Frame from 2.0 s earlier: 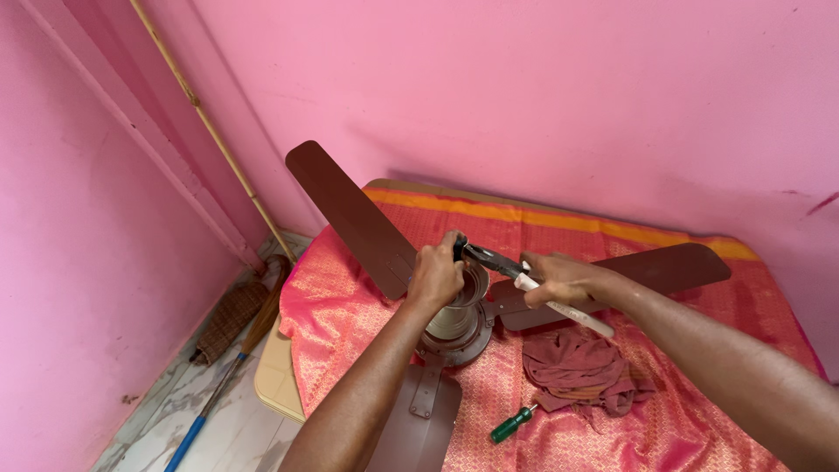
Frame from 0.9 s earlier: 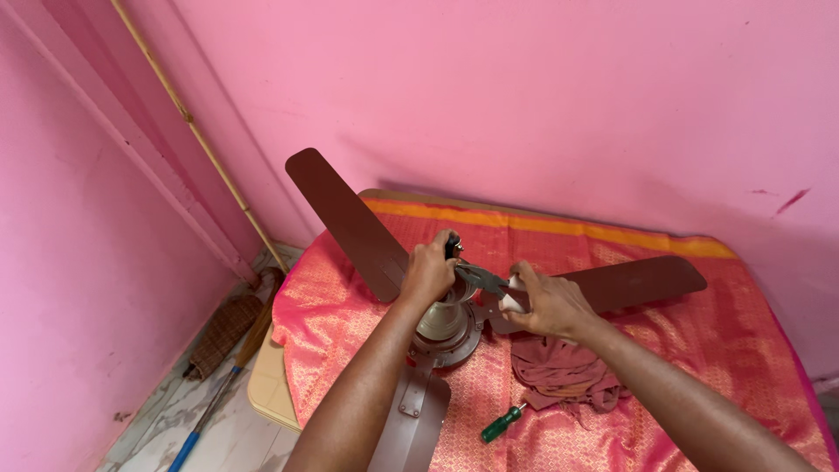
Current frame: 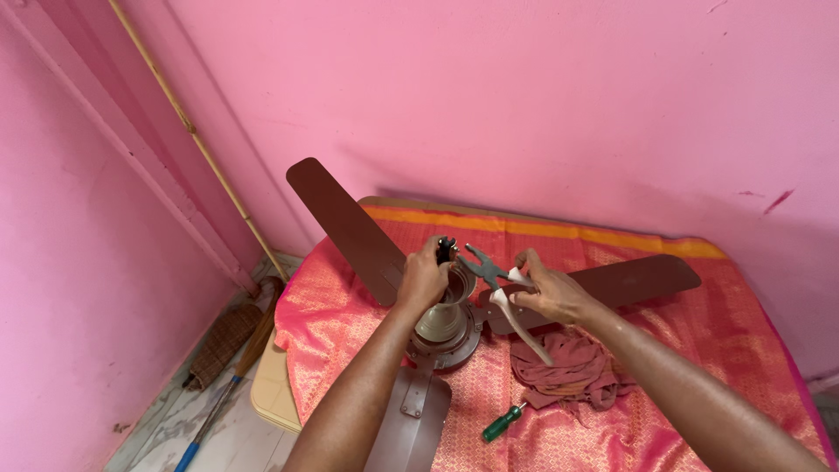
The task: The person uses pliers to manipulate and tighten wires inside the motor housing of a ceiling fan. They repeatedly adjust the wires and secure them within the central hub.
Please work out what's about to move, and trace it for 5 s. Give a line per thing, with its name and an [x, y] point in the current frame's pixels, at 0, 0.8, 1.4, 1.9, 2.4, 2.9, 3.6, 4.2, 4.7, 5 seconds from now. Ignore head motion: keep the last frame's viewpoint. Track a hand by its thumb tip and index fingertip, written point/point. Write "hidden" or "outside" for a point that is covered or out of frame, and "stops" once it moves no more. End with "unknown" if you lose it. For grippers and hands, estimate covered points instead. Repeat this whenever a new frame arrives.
white-handled pliers: [509, 286] [504, 278] [510, 275] [511, 269] [510, 272] [508, 279] [509, 276] [512, 269] [507, 273] [508, 276]
right hand: [505, 303]/[518, 265] [495, 302]/[510, 259] [499, 303]/[515, 257] [507, 288]/[527, 250] [509, 293]/[527, 267] [502, 298]/[512, 271] [498, 299]/[521, 266] [499, 285]/[529, 257] [492, 295]/[525, 268] [493, 296]/[519, 275]

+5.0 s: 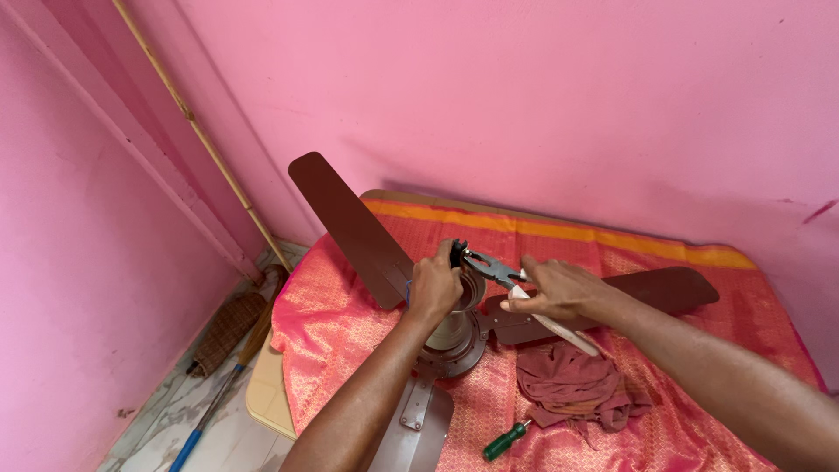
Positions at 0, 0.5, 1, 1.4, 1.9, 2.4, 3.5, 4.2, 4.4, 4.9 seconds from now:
right hand: [504, 306]/[533, 283] [505, 312]/[536, 277] [513, 298]/[544, 264] [518, 296]/[549, 272] [513, 307]/[549, 275] [503, 306]/[528, 302] [509, 306]/[541, 267] [514, 295]/[537, 254] stops

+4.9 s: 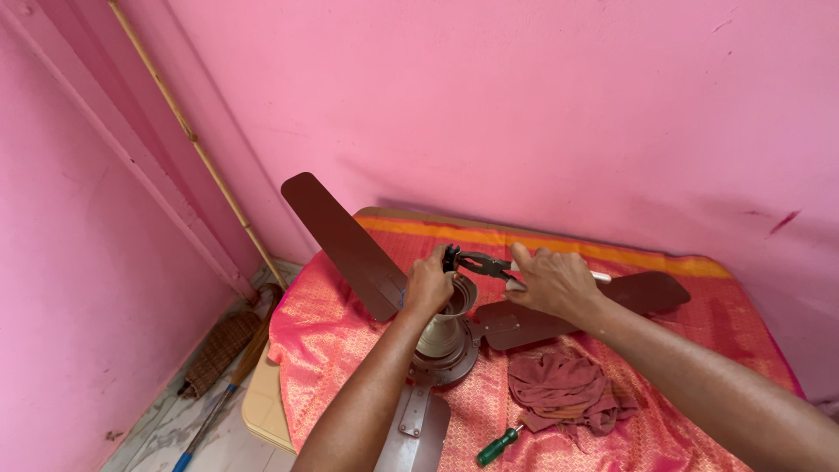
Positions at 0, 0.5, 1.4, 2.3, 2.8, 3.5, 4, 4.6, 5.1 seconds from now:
white-handled pliers: [514, 274] [513, 268] [520, 274] [516, 271] [515, 281] [504, 305] [522, 279] stops
right hand: [506, 291]/[530, 258] [506, 287]/[531, 255] [510, 294]/[534, 257] [508, 286]/[534, 259] [500, 294]/[524, 283] [487, 324]/[494, 303] [515, 302]/[535, 262] stops

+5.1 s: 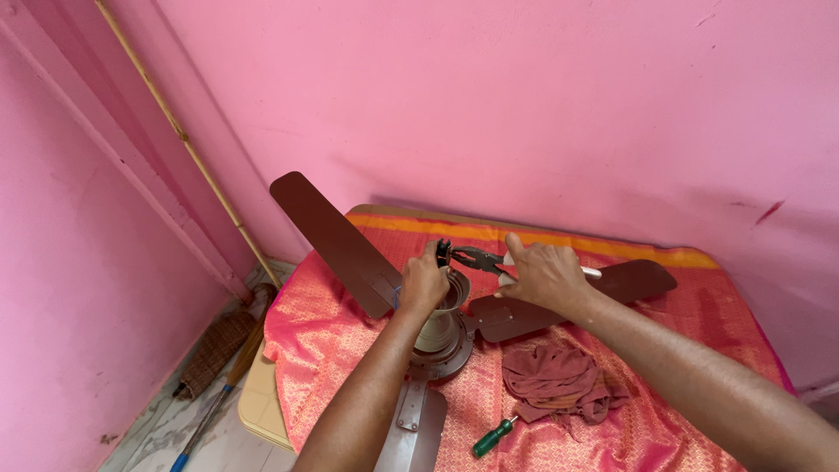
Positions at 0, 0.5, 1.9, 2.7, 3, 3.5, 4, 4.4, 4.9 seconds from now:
white-handled pliers: [507, 269] [510, 274] [511, 266] [504, 266] [485, 256] [516, 263] [518, 275] [514, 280] [517, 285]
right hand: [499, 291]/[520, 250] [497, 299]/[519, 255] [507, 281]/[521, 249] [501, 278]/[514, 256] [487, 268]/[500, 248] [506, 286]/[530, 252] [501, 299]/[529, 261] [504, 296]/[528, 276] [513, 290]/[522, 281]

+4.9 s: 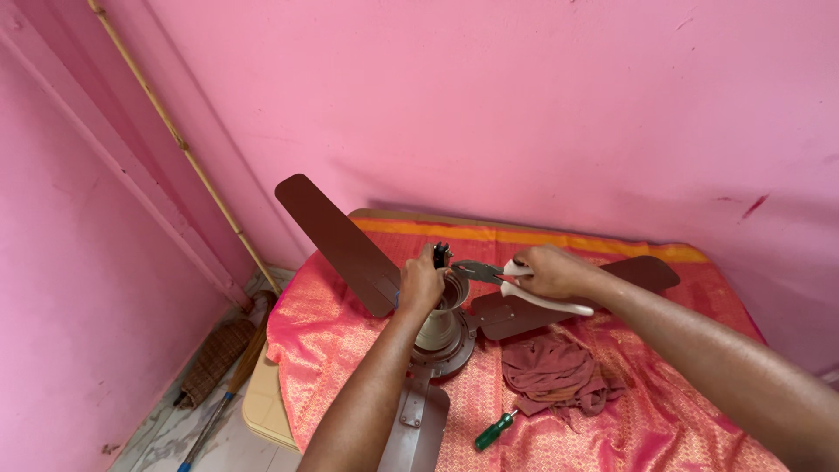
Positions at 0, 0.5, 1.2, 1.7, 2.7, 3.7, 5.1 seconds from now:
white-handled pliers: [514, 279] [513, 282] [505, 274] [507, 271] [502, 264] [500, 262] [494, 284]
right hand: [510, 283]/[519, 275] [504, 303]/[520, 273] [499, 295]/[512, 258] [502, 301]/[509, 248] [495, 289]/[510, 250] [500, 274]/[509, 250] [485, 305]/[493, 297]

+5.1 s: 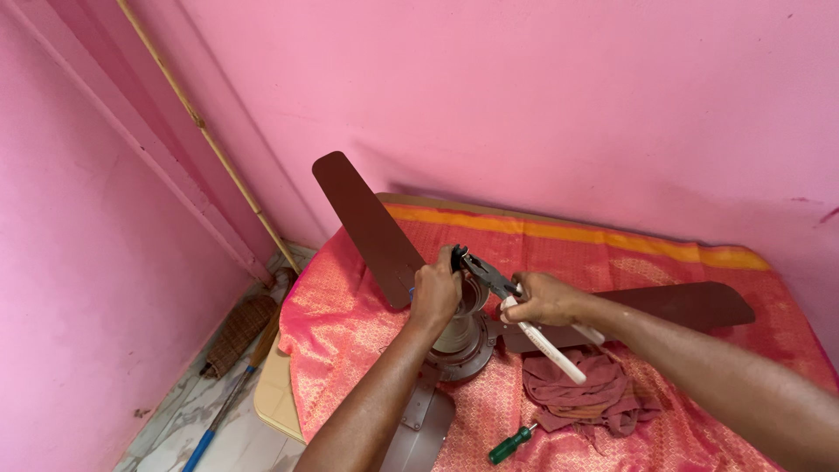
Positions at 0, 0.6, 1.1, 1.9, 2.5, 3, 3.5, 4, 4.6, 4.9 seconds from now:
white-handled pliers: [516, 299] [552, 309] [585, 381] [563, 377] stops
small metal pin: hidden hidden hidden hidden hidden [377, 330] [467, 283] [469, 249] [463, 253] [462, 255]
left hand: [457, 272]/[450, 248] [470, 267]/[447, 240] [464, 284]/[439, 254] [385, 381]/[375, 373] [366, 386]/[357, 379] [378, 332]/[386, 331] [461, 297]/[458, 290] [455, 265]/[453, 240] stops
right hand: [505, 317]/[515, 307] [535, 323]/[558, 293] [577, 392]/[575, 359] [414, 350]/[408, 348] [411, 337]/[411, 337] [383, 327]/[380, 319] [478, 284]/[479, 279] [474, 250]/[474, 242] [471, 256]/[469, 250] [469, 258]/[469, 254]

